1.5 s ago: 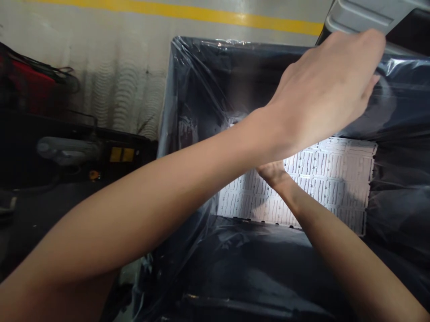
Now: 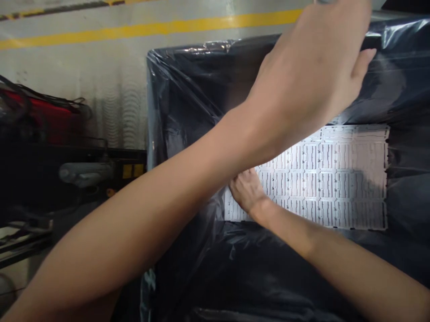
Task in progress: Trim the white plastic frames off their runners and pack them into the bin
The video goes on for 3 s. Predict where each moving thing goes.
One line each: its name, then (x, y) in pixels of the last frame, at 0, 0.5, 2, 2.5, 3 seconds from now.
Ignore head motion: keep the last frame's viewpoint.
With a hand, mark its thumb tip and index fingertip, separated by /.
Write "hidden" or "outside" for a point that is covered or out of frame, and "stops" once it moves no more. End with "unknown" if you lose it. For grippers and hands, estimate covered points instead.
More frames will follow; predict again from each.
left hand: (363, 53)/(338, 78) (368, 34)/(333, 71) unknown
right hand: (233, 181)/(227, 172) (233, 193)/(232, 177) (241, 223)/(234, 204) (240, 222)/(234, 208) (233, 175)/(228, 170)

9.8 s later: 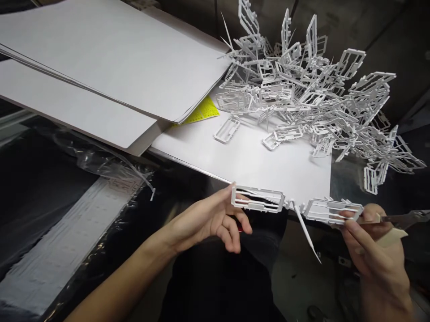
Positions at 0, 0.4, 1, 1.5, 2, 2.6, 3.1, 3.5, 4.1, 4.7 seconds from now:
white plastic frame: (257, 199) (258, 218) (263, 200) (265, 206) (263, 211) (267, 207) (234, 172) (236, 162) stops
white plastic frame: (334, 211) (329, 213) (330, 165) (342, 183) (342, 189) (340, 188) (312, 180) (312, 180) (271, 182) (267, 195)
white plastic runner: (296, 209) (295, 216) (296, 181) (306, 193) (305, 198) (307, 195) (291, 181) (291, 181) (301, 204) (305, 196)
side cutters with beige handles: (395, 223) (391, 217) (397, 228) (307, 225) (301, 230) (300, 222) (299, 222) (306, 180) (367, 222) (293, 219)
left hand: (239, 184)/(255, 211) (243, 193)/(257, 231) (257, 208)/(257, 192) (265, 211)/(261, 193) (265, 216)/(259, 197) (272, 219)/(264, 192) (245, 177)/(235, 160) (235, 157)/(226, 143) (279, 183)/(268, 183) (276, 198)/(255, 193)
right hand: (344, 220)/(363, 221) (348, 217)/(364, 217) (394, 225)/(365, 220) (304, 224)/(295, 224) (299, 227)/(293, 230) (301, 217)/(293, 231) (297, 217)/(300, 227) (298, 175)/(313, 181) (352, 224)/(341, 218) (303, 221)/(288, 222)

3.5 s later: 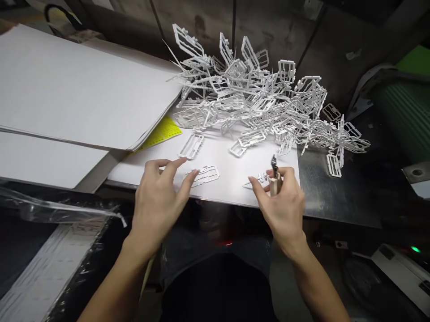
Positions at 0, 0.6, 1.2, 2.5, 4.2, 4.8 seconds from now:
white plastic frame: (203, 175) (200, 176) (200, 176) (200, 176) (256, 228) (208, 233)
white plastic frame: (266, 179) (230, 189) (228, 203) (230, 193) (260, 227) (203, 229)
white plastic runner: (250, 184) (260, 203) (264, 194) (259, 183) hidden hidden
side cutters with beige handles: (275, 177) (329, 203) (270, 217) (259, 198) (296, 187) (296, 187)
left hand: (195, 172)/(187, 159) (234, 188)/(229, 190) (233, 203)/(218, 203) (239, 205)/(220, 178) (254, 216)/(274, 219) (182, 237)/(220, 217)
right hand: (257, 176)/(271, 179) (303, 210)/(298, 207) (266, 219)/(257, 223) (259, 198)/(254, 213) (364, 266)/(391, 250) (212, 257)/(230, 192)

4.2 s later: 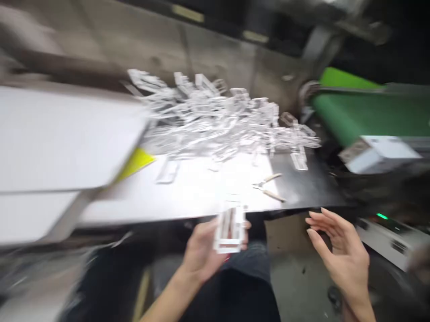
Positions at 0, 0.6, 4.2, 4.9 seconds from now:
white plastic frame: (230, 229) (186, 246) hidden hidden
white plastic frame: (230, 225) (178, 243) hidden hidden
large white paper sheets: (67, 139) (67, 139) hidden outside
left hand: (223, 218)/(243, 217) (159, 253)/(196, 228) unknown
right hand: (311, 231)/(323, 213) (188, 260)/(199, 203) unknown

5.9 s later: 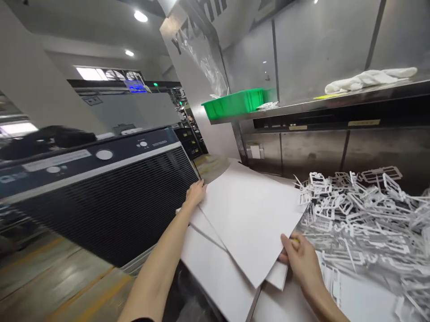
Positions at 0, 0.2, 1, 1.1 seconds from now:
large white paper sheets: (250, 217) (250, 220) (266, 215) (267, 215)
left hand: (208, 184)/(204, 181) (207, 187)/(204, 188) (282, 249)/(276, 244) (280, 242)/(271, 251)

